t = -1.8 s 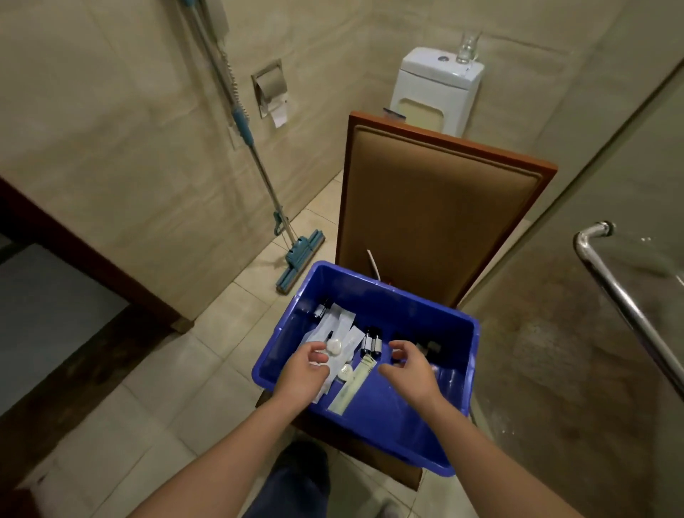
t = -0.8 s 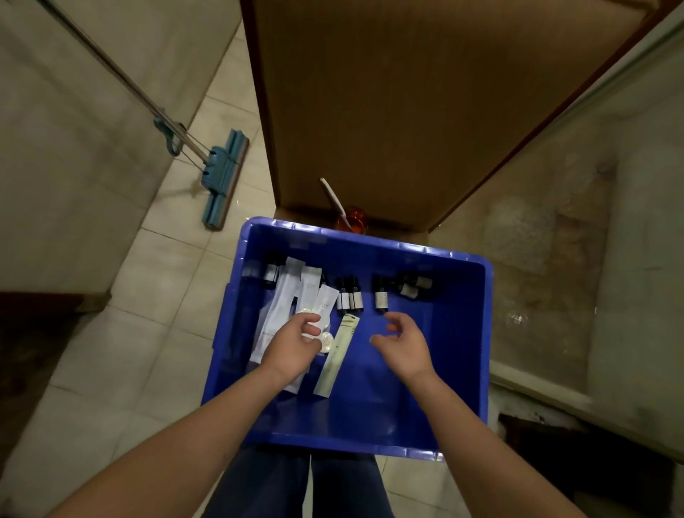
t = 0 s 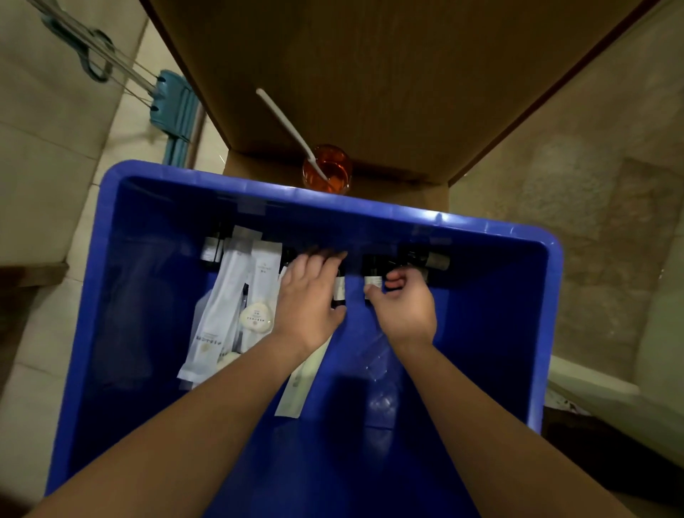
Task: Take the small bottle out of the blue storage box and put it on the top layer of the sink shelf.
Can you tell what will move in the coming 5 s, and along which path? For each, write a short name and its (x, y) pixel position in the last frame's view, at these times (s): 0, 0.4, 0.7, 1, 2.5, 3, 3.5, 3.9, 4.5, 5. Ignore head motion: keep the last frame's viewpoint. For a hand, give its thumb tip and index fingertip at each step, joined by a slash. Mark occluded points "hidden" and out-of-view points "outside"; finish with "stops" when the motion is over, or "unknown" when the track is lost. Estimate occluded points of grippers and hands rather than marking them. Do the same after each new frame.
small dark bottle with white label: (339, 286) (342, 286) (349, 280) (355, 281) outside hidden hidden hidden hidden hidden
small dark bottle with white label: (373, 281) (373, 280) (378, 285) (384, 291) outside hidden hidden hidden hidden hidden
left hand: (344, 304)/(341, 249) (347, 307)/(341, 250) (344, 296)/(349, 250) (346, 290)/(350, 253) unknown
right hand: (369, 283)/(387, 279) (365, 286)/(384, 280) (371, 291)/(388, 282) (374, 300)/(397, 283) unknown

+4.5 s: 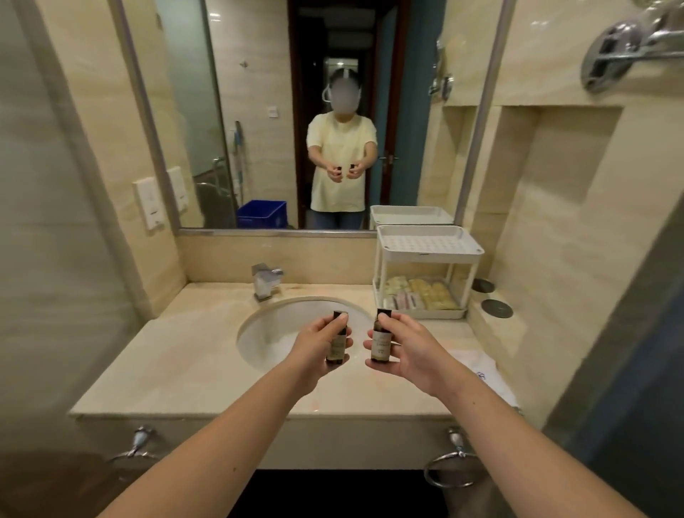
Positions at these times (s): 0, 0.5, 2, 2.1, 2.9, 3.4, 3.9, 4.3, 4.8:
small dark bottle with white label: (337, 341) (373, 267) (389, 225) (388, 225) (385, 225) (385, 225) (385, 225) hidden hidden
small dark bottle with white label: (381, 340) (411, 271) (398, 224) (396, 223) (394, 225) (394, 225) (394, 225) hidden hidden
left hand: (348, 317)/(350, 323) (384, 250)/(385, 253) (391, 218)/(389, 216) (390, 217)/(388, 214) (384, 214)/(382, 204) (366, 214)/(361, 207) (281, 260)/(274, 254) (160, 337)/(149, 329) outside
right hand: (376, 317)/(375, 320) (406, 252)/(406, 253) (397, 216)/(398, 217) (396, 215)/(397, 216) (395, 218)/(399, 211) (381, 215)/(381, 207) (304, 257)/(304, 251) (192, 323)/(190, 314) outside

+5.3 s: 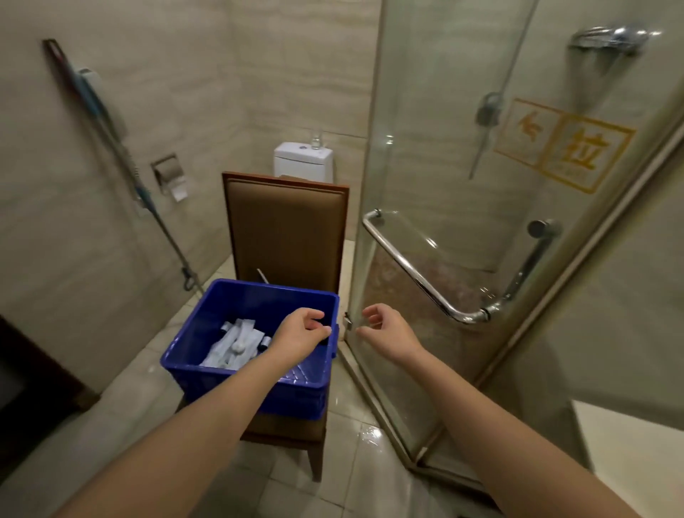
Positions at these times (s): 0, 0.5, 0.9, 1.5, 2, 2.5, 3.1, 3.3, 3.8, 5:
small dark bottle with white label: hidden hidden hidden (310, 332) (310, 332) (304, 336) (294, 342) (293, 338) (273, 335) (311, 297)
small dark bottle with white label: hidden hidden hidden (319, 326) (319, 326) (311, 333) (301, 342) (300, 340) (280, 337) (316, 322)
left hand: (329, 326)/(322, 314) (276, 325)/(269, 316) (258, 306)/(255, 300) (260, 313)/(262, 311) (289, 334)/(287, 332) (292, 340)/(292, 339) (288, 340)/(292, 341) (287, 338)/(289, 339) (272, 331)/(273, 333) (320, 286)/(324, 297)
right hand: (356, 329)/(362, 312) (321, 321)/(322, 308) (292, 305)/(295, 296) (291, 314)/(299, 309) (306, 330)/(313, 324) (308, 338)/(312, 328) (293, 346)/(299, 340) (291, 345)/(296, 338) (271, 341)/(275, 335) (323, 301)/(317, 308)

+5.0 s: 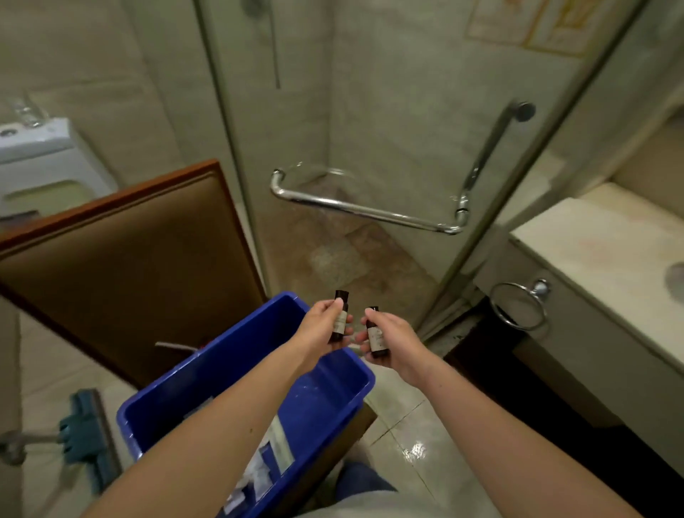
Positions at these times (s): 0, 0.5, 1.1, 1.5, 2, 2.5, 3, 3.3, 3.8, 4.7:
small dark bottle with white label: (339, 318) (494, 321) outside outside outside outside outside outside outside outside
small dark bottle with white label: (376, 335) (547, 346) outside outside outside outside outside outside outside outside
left hand: (339, 300)/(343, 306) (513, 297)/(505, 305) outside outside outside outside outside outside outside outside
right hand: (366, 311)/(359, 322) (546, 315)/(530, 323) outside outside outside outside outside outside outside outside

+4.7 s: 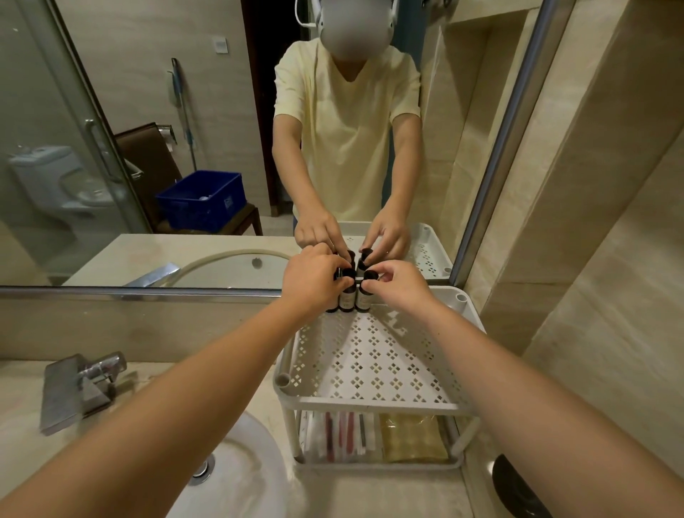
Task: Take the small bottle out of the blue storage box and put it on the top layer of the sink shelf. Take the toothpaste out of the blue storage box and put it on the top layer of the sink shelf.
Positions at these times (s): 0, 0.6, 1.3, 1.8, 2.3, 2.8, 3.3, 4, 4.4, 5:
left hand: (354, 274)/(349, 259) (340, 281)/(337, 263) (143, 411)/(138, 382) outside unknown
right hand: (361, 280)/(363, 272) (365, 281)/(372, 267) (177, 395)/(178, 380) outside unknown

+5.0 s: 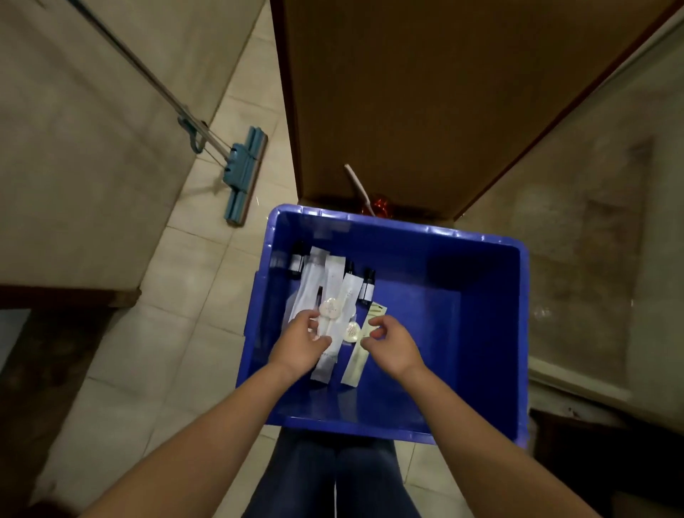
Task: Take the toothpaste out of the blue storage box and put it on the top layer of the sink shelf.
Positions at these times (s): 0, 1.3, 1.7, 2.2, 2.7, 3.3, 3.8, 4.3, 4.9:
long white toothpaste packets: (338, 312) (343, 315) (360, 319) (398, 326) (507, 366) outside outside outside hidden
left hand: (329, 335)/(318, 311) (332, 311)/(338, 310) (349, 310)/(348, 303) (397, 316)/(394, 309) (523, 367)/(511, 342) outside outside outside unknown
right hand: (365, 337)/(369, 323) (341, 308)/(346, 309) (364, 299)/(361, 304) (406, 305)/(401, 300) (555, 342)/(547, 325) outside outside outside unknown

